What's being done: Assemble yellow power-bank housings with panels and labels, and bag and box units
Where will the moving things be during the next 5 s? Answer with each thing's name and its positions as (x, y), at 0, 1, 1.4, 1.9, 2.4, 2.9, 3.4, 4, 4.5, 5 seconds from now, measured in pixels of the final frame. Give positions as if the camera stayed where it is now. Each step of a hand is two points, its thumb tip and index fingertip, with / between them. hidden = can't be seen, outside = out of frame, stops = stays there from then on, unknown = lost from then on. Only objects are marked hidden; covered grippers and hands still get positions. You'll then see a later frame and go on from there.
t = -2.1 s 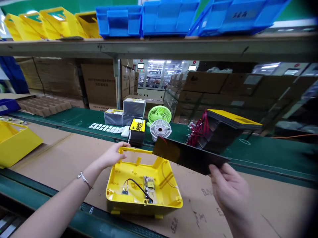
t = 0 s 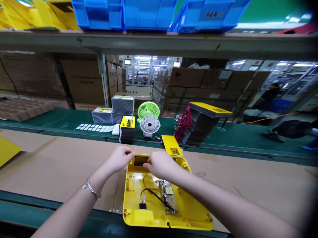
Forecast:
yellow plastic housing: (164, 193) (168, 195) (153, 168) (154, 168) (154, 167) (154, 167) (154, 167) (156, 172) (151, 161) (151, 161)
yellow QR-code panel with wires: (147, 159) (155, 156) (152, 154) (152, 157) (153, 158) (153, 158) (153, 158) (166, 155) (147, 154) (147, 154)
yellow and black printed label: (128, 122) (128, 122) (128, 122) (128, 122) (128, 122) (128, 122) (126, 125) (146, 155) (155, 200) (158, 195)
white 3M backing paper: hidden hidden hidden hidden hidden hidden hidden (148, 154) (156, 200) (159, 194)
left hand: (135, 153)/(136, 157) (132, 155)/(135, 154) (127, 169)/(135, 163) (140, 142)/(137, 142) (139, 143)/(137, 144) (136, 135)/(135, 136) (123, 133)/(125, 130) (129, 130)/(126, 125) (164, 177)/(159, 166) (155, 170)/(176, 175)
right hand: (144, 164)/(151, 166) (178, 156)/(176, 157) (175, 172)/(172, 170) (163, 146)/(163, 144) (165, 148)/(164, 145) (165, 144)/(165, 146) (162, 147)/(163, 147) (171, 143)/(171, 142) (161, 168)/(160, 168) (170, 164)/(167, 161)

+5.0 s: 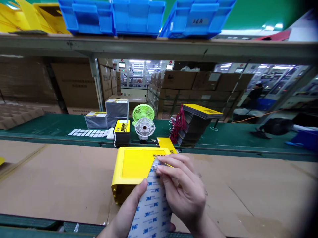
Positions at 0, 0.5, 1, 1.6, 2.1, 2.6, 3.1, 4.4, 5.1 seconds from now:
yellow plastic housing: (139, 173) (139, 173) (139, 173) (139, 173) (139, 173) (139, 173) (139, 173) (139, 173) (150, 177)
yellow and black printed label: (152, 205) (150, 200) (153, 199) (125, 173) (121, 167) (138, 174) (158, 163) (151, 160) (146, 161)
white 3M backing paper: (152, 205) (150, 200) (153, 200) (184, 200) hidden hidden hidden hidden hidden
left hand: (147, 179)/(169, 182) (145, 175)/(159, 172) (150, 177)/(165, 178) (109, 149)/(135, 142) (104, 143)/(127, 137) (113, 155)/(132, 143) (143, 182)/(148, 146) (149, 181)/(142, 153) (132, 176)/(126, 146)
right hand: (162, 170)/(159, 169) (160, 166)/(158, 163) (159, 167)/(159, 166) (229, 190)/(224, 188) unknown

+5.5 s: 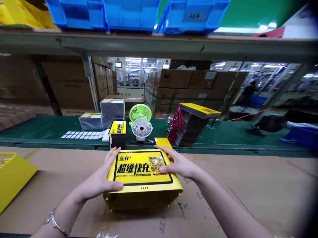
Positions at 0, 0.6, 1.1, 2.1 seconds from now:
yellow and black printed label: (142, 167) (138, 168) (138, 168) (143, 152)
left hand: (123, 183)/(120, 150) (140, 174)/(133, 151) (147, 182)/(140, 153) (119, 194)/(111, 171)
right hand: (160, 168)/(156, 146) (138, 172)/(134, 153) (138, 174)/(139, 152) (181, 190)/(177, 184)

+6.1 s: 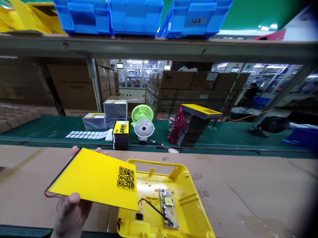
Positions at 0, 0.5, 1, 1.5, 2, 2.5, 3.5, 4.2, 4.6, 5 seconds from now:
yellow plastic housing: (164, 200) (164, 200) (164, 200) (164, 200) (164, 200) (169, 210) (170, 211) (170, 212) (152, 177) (152, 177)
yellow QR-code panel with wires: (98, 178) (107, 178) (160, 161) (155, 158) (156, 161) (149, 167) (144, 167) (155, 168) (150, 162) (150, 164)
left hand: (70, 183)/(77, 160) (87, 183)/(85, 160) (132, 170)/(121, 149) (134, 157)/(137, 153) (133, 161)/(138, 158) (134, 163)/(140, 159) (131, 167)/(135, 167) (129, 167)/(134, 166) (120, 179)/(134, 168) (137, 150)/(133, 150)

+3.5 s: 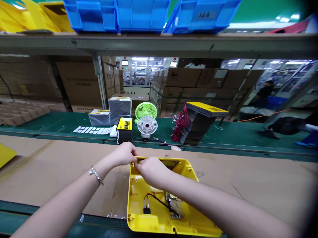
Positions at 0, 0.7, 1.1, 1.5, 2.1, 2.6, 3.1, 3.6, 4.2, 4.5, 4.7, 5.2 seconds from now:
yellow plastic housing: (169, 198) (169, 198) (153, 167) (153, 168) (156, 172) (155, 172) (157, 173) (140, 164) stops
yellow QR-code panel with wires: (147, 160) (157, 160) (153, 153) (152, 156) (155, 161) (155, 161) (156, 161) (138, 155) stops
yellow and black printed label: (125, 124) (125, 124) (125, 124) (125, 124) (125, 124) (127, 123) (125, 119) (139, 188) (165, 200) (153, 191) (156, 191) (161, 193)
white 3M backing paper: hidden hidden hidden hidden hidden hidden (125, 119) (139, 188) (165, 201) (153, 191) (156, 192) (161, 194)
left hand: (134, 160)/(138, 160) (132, 160)/(137, 159) (124, 170)/(137, 160) (140, 144)/(137, 145) (138, 148)/(136, 149) (131, 133)/(127, 125) (117, 125)/(117, 123) (147, 156)/(143, 138) (158, 178)/(180, 181) (139, 160)/(165, 160) (141, 164)/(169, 166) (158, 171)/(173, 171)
right hand: (145, 171)/(140, 171) (179, 159)/(176, 160) (178, 172)/(174, 170) (162, 149)/(164, 143) (165, 151)/(163, 148) (165, 147)/(163, 149) (164, 150)/(163, 150) (169, 150)/(165, 147) (169, 161)/(165, 163) (174, 177)/(170, 182) (167, 174)/(165, 168) (166, 168)/(167, 165)

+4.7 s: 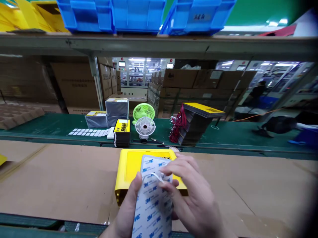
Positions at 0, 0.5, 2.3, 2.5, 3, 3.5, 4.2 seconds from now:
yellow plastic housing: (137, 173) (137, 173) (137, 173) (137, 173) (137, 173) (137, 173) (155, 180)
yellow and black printed label: (154, 200) (159, 201) (148, 179) (170, 180) (154, 165) (155, 165) (152, 166)
left hand: (139, 169)/(168, 170) (156, 178)/(172, 175) (115, 151)/(125, 140) (147, 186)/(125, 143) (144, 187)/(146, 155) (150, 185)/(149, 156) (138, 172)/(131, 150)
right hand: (165, 180)/(163, 173) (165, 173)/(165, 170) (196, 204)/(200, 186) (187, 191)/(181, 174) (178, 176)/(175, 157) (180, 181)/(175, 165) (169, 152)/(165, 148)

